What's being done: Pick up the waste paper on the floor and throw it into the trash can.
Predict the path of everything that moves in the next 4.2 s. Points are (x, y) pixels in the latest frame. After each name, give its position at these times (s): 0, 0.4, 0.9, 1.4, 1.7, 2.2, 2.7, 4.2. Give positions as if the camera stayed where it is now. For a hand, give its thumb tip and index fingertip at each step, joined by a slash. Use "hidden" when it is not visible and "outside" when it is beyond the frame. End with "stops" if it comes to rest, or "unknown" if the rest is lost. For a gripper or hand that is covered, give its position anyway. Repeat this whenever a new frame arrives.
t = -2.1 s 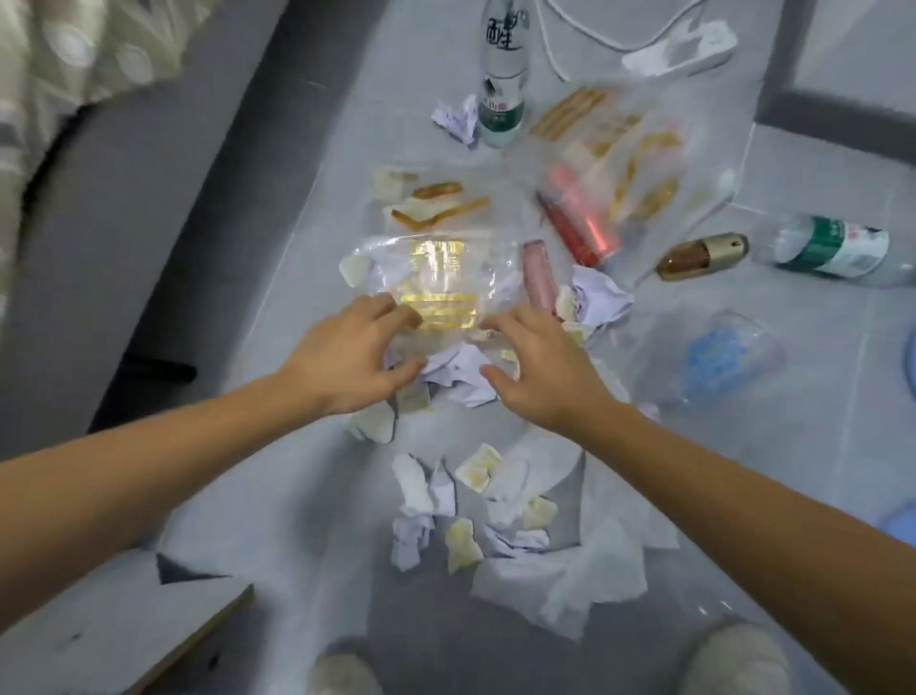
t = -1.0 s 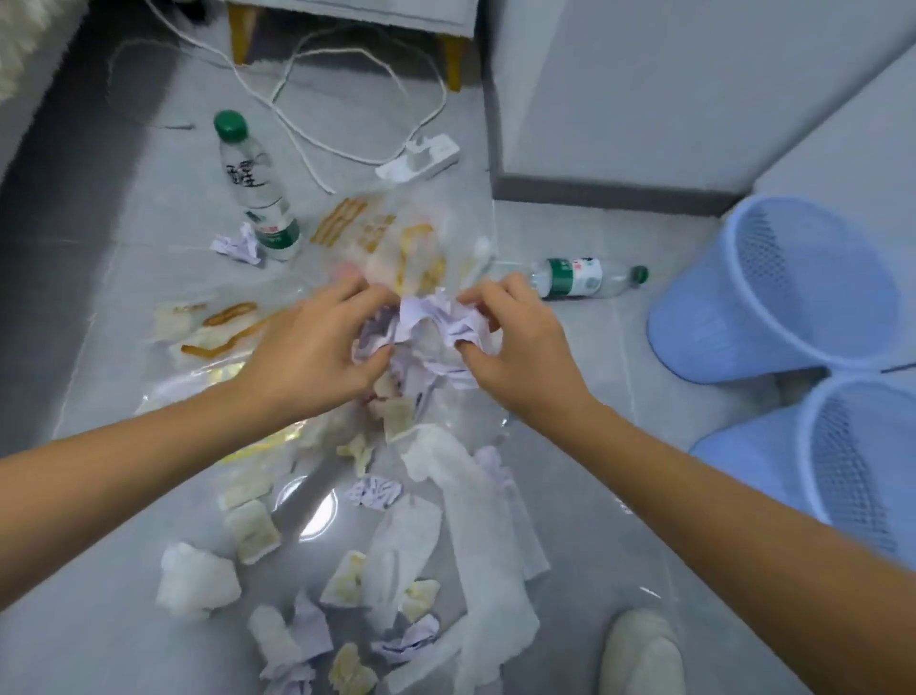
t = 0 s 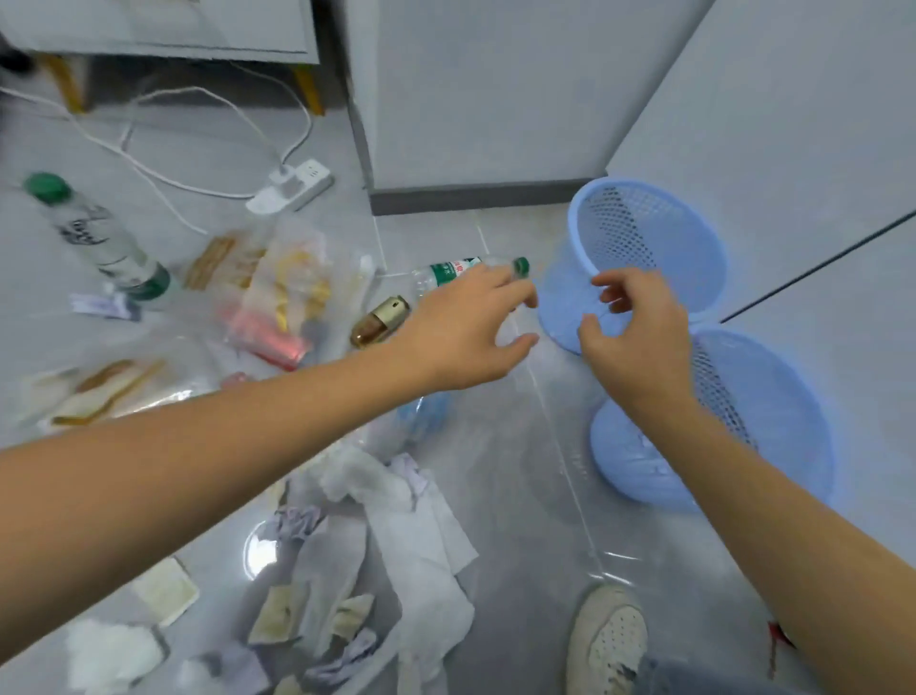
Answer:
white tissue wad: (112, 655) (112, 655) (107, 666) (134, 605) (332, 390) (777, 384) hidden hidden
small crumpled printed paper: (293, 523) (293, 523) (272, 526) (265, 502) (406, 349) (745, 437) hidden hidden
cream rectangular paper scrap: (166, 589) (166, 589) (166, 589) (166, 589) (166, 589) (166, 589) (166, 589) (217, 494)
left hand: (535, 335)/(530, 302) (109, 457)/(104, 444) (131, 688)/(114, 622) (110, 620)/(121, 590) (323, 401)/(330, 366) (775, 418)/(787, 338) (325, 363)/(322, 344) (205, 510)/(197, 510)
right hand: (591, 322)/(596, 289) (251, 455)/(231, 425) (270, 545)/(246, 510) (251, 515)/(250, 499) (380, 363)/(392, 346) (768, 410)/(795, 380) (465, 339)/(447, 322) (326, 411)/(313, 399)

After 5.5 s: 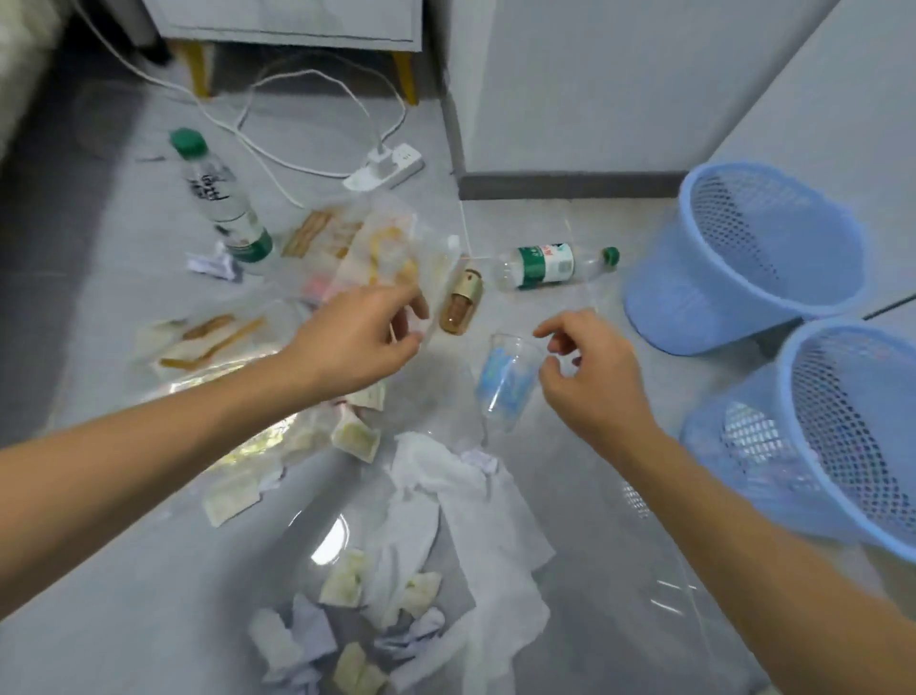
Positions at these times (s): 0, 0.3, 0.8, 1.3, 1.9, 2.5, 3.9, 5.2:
folded white paper scrap: (292, 635) (292, 635) (296, 661) (290, 621) (360, 441) (888, 388) hidden hidden
white tissue with stained paper scrap: (389, 552) (389, 552) (389, 552) (374, 539) (475, 406) (877, 447) hidden hidden
crumpled white paper ball: (296, 682) (296, 682) (296, 682) (296, 682) (296, 682) hidden outside (326, 650)
yellow-stained paper scrap: (358, 669) (358, 669) (358, 669) (358, 669) (358, 669) (358, 669) (358, 669) (349, 630)
yellow-stained square paper scrap: (355, 436) (355, 436) (355, 436) (355, 436) (355, 436) (355, 436) (355, 436) (357, 491)
left hand: (419, 335)/(421, 321) (308, 479)/(311, 478) (318, 688)/(299, 600) (295, 640)/(298, 593) (375, 463)/(380, 424) (898, 413)/(906, 372) outside/(311, 689) (334, 656)/(336, 625)
right hand: (554, 365)/(538, 340) (394, 478)/(371, 462) (386, 613)/(338, 586) (377, 546)/(351, 542) (486, 397)/(476, 402) outside (407, 511)/(371, 501) (367, 493)/(346, 493)

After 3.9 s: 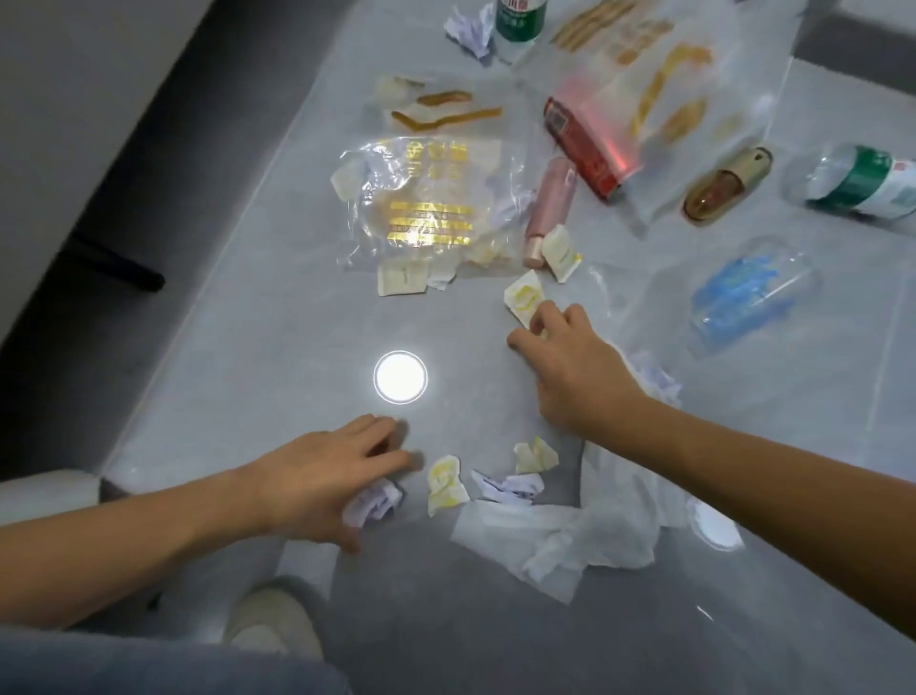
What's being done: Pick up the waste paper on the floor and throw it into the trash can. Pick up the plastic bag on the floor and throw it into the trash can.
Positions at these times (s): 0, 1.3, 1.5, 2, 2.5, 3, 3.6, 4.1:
crumpled white paper ball: (372, 502) (438, 445) (464, 351) outside hidden hidden hidden hidden
yellow-stained paper scrap: (445, 484) (456, 444) (486, 360) outside hidden hidden hidden hidden
yellow-stained square paper scrap: (524, 297) (520, 329) (566, 287) outside hidden hidden hidden hidden
left hand: (358, 551)/(413, 467) (443, 454)/(456, 431) (471, 362)/(488, 344) outside outside outside (361, 162)/(341, 132) (350, 105)/(342, 108)
right hand: (559, 375)/(527, 347) (536, 333)/(516, 323) (560, 298)/(549, 279) outside outside outside (502, 182)/(509, 136) (513, 142)/(527, 111)

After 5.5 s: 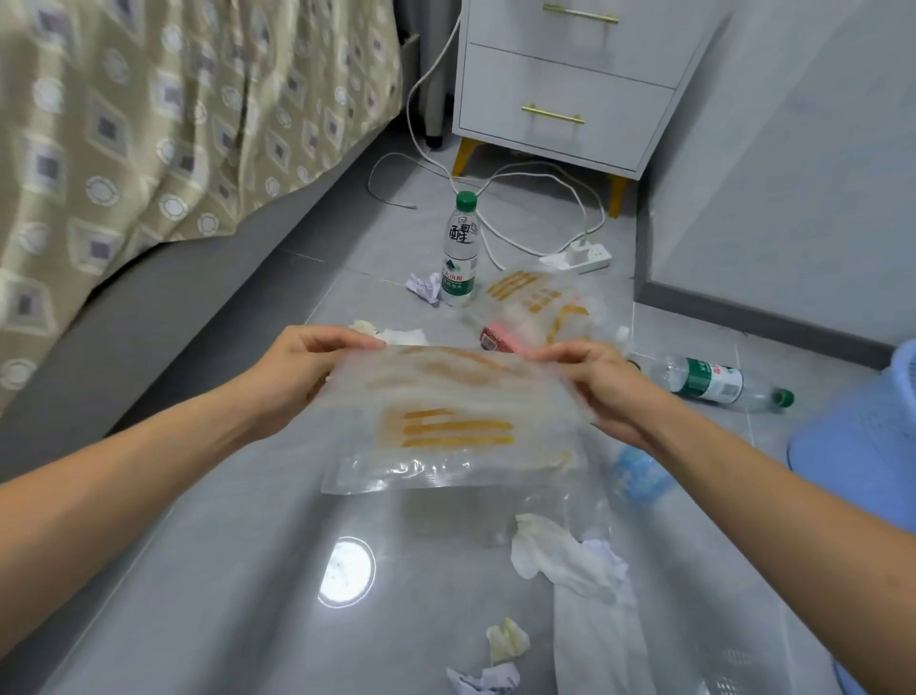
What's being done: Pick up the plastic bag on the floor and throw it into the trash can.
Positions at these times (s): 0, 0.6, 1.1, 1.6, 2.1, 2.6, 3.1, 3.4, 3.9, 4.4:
clear plastic bag with shiny gold print: (451, 416) (461, 428) (478, 349) (470, 360) (471, 383) (545, 354) outside outside outside outside
left hand: (364, 359)/(380, 353) (429, 350)/(438, 308) (437, 354)/(428, 362) (418, 343)/(431, 330) (438, 361)/(437, 328) (507, 326)/(507, 318) outside outside outside outside
right hand: (540, 375)/(527, 361) (488, 401)/(479, 386) (514, 349)/(507, 329) (527, 360)/(507, 340) (515, 366)/(514, 339) (587, 345)/(591, 335) outside outside outside outside

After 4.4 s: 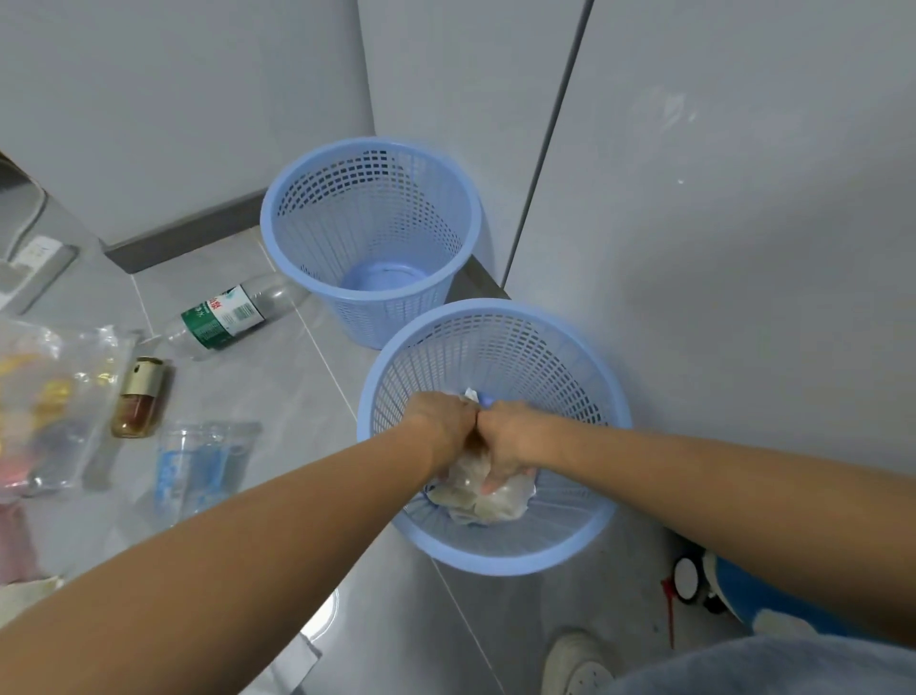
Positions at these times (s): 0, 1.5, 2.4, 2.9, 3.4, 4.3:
frosted plastic bag with orange-gold print: (50, 401) (50, 401) (21, 392) (28, 474) (27, 499) outside
left hand: (448, 467)/(467, 404) (142, 503)/(149, 435) outside outside outside outside
right hand: (484, 494)/(484, 435) (212, 471)/(226, 446) (22, 478)/(41, 447) (5, 444)/(24, 393) outside outside

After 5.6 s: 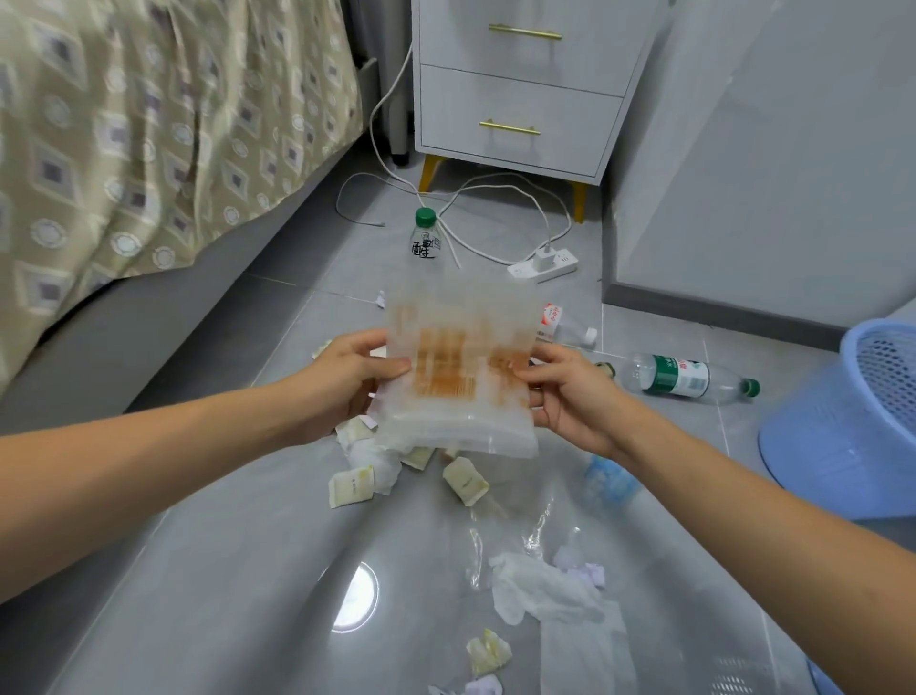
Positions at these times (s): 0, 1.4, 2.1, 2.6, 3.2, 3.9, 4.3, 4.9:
frosted plastic bag with orange-gold print: (458, 370) (477, 385) outside outside outside outside outside outside
left hand: (410, 366)/(427, 351) (444, 360)/(434, 359) outside outside outside outside (906, 688)/outside outside
right hand: (509, 376)/(489, 349) (509, 366)/(517, 354) outside outside outside outside outside outside

